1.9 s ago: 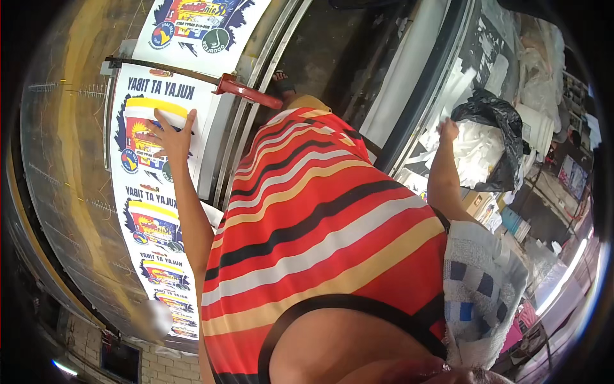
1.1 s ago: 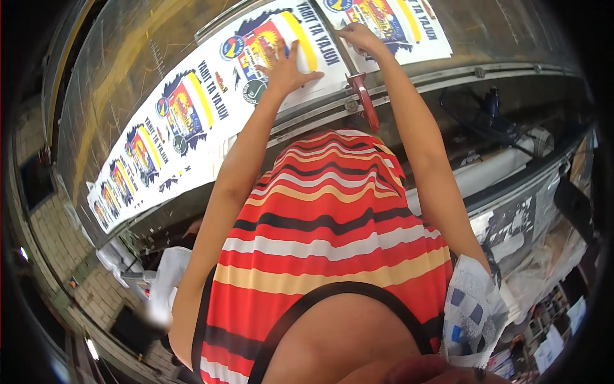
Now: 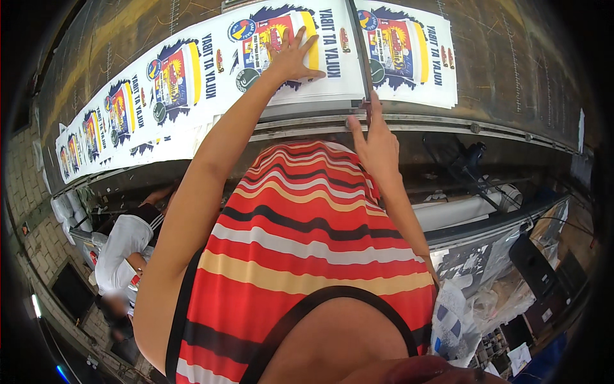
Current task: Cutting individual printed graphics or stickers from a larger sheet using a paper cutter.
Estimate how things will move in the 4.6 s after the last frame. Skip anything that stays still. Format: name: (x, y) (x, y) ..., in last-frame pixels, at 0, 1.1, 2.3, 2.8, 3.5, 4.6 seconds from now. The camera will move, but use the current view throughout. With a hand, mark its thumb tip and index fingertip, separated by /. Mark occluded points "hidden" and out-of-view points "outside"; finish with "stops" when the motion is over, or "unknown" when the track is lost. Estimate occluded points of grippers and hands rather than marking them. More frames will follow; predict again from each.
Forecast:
white sheet printed with paint can graphics: (211, 69) (212, 64) hidden (210, 62) (285, 56) (237, 59)
right hand: (353, 116)/(376, 90) (355, 59)/(357, 61) (356, 119)/(368, 99) (417, 86)/(404, 72) (446, 69)/(452, 71) unknown

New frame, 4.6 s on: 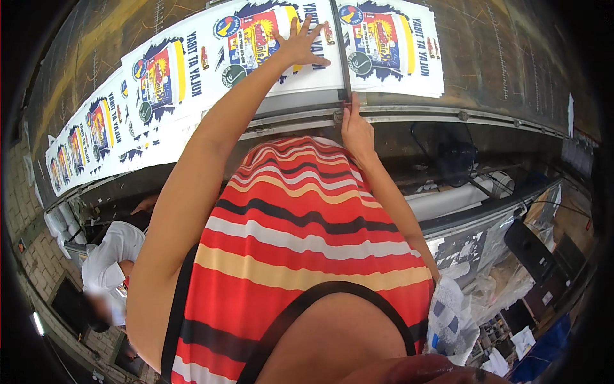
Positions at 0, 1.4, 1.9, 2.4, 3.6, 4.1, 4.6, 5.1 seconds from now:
red-handled paper cutter blade arm: hidden (358, 66) (356, 75) (355, 75) (395, 66) stops
white sheet printed with paint can graphics: (225, 60) (318, 43) (324, 46) hidden (403, 47) (395, 47) stops
left hand: (327, 66)/(322, 25) (312, 65)/(309, 25) (320, 63)/(316, 24) unknown

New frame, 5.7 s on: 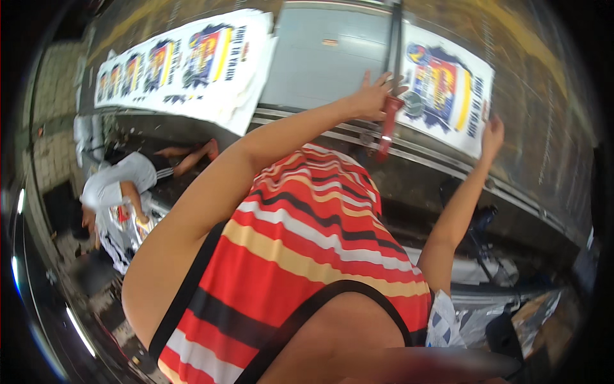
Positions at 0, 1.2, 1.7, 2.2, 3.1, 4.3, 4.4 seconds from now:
white sheet printed with paint can graphics: (443, 88) (408, 68) stops
white sheet printed with paint can graphics: (180, 62) (166, 68) (170, 69) (157, 69) (161, 69) stops
left hand: (393, 122)/(405, 89) (189, 72)/(177, 67) (190, 81)/(178, 74) unknown
right hand: (488, 120)/(495, 117) (270, 84)/(270, 78) (258, 85)/(267, 77) (261, 77)/(263, 78) (263, 76)/(264, 78) (264, 74)/(271, 76) (261, 71)/(268, 73)

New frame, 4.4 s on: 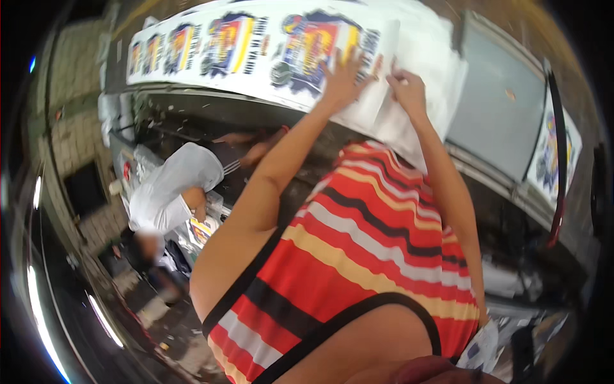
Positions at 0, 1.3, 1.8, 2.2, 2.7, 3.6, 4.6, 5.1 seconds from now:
red-handled paper cutter blade arm: (562, 173) (562, 173) (507, 147) (480, 136) (474, 137) stops
white sheet printed with paint can graphics: (264, 48) (329, 43) (332, 43) (335, 44) hidden hidden hidden hidden
left hand: (371, 77)/(359, 51) (445, 108)/(456, 71) unknown
right hand: (387, 76)/(391, 78) (486, 107)/(491, 103) (499, 157)/(514, 141) (463, 166)/(481, 151) (498, 164)/(491, 151) (482, 137)/(480, 139) (471, 117)/(477, 117) (471, 114)/(475, 115)

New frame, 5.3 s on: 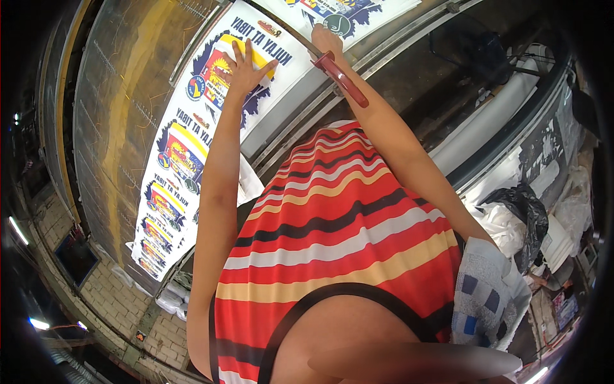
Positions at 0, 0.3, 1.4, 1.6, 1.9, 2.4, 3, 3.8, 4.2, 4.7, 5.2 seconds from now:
red-handled paper cutter blade arm: (319, 55) (319, 55) (319, 55) (319, 55) (319, 55) (319, 55) (330, 43) (319, 36) (319, 36) (319, 36) (327, 43)
white sheet printed with paint can graphics: hidden (194, 119) (207, 112) (203, 112) (202, 113) (229, 107) (225, 108) (200, 127) (210, 117) hidden hidden
right hand: (308, 41)/(318, 35) (311, 41)/(319, 39) (481, 200)/(481, 209) (493, 157)/(493, 161) (357, 18)/(357, 14) outside (342, 64)/(344, 39) (351, 10)/(338, 7) (326, 8)/(330, 8) outside (351, 74)/(345, 43)

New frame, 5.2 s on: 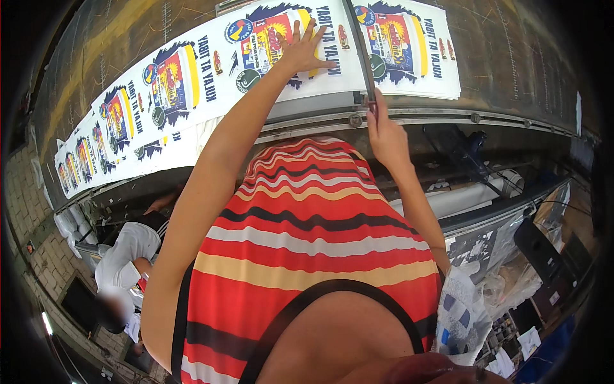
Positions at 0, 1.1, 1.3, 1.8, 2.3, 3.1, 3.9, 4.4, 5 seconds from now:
white sheet printed with paint can graphics: hidden (264, 63) (283, 55) (260, 53) (238, 53) (329, 50) (304, 46) (288, 45) (381, 42)
right hand: (368, 115)/(380, 91) (412, 54)/(415, 59) (456, 62)/(459, 60) (372, 109)/(383, 87) (371, 112)/(381, 92) (438, 60)/(442, 63) (364, 113)/(377, 96) (400, 72)/(391, 63) (436, 52)/(441, 41)

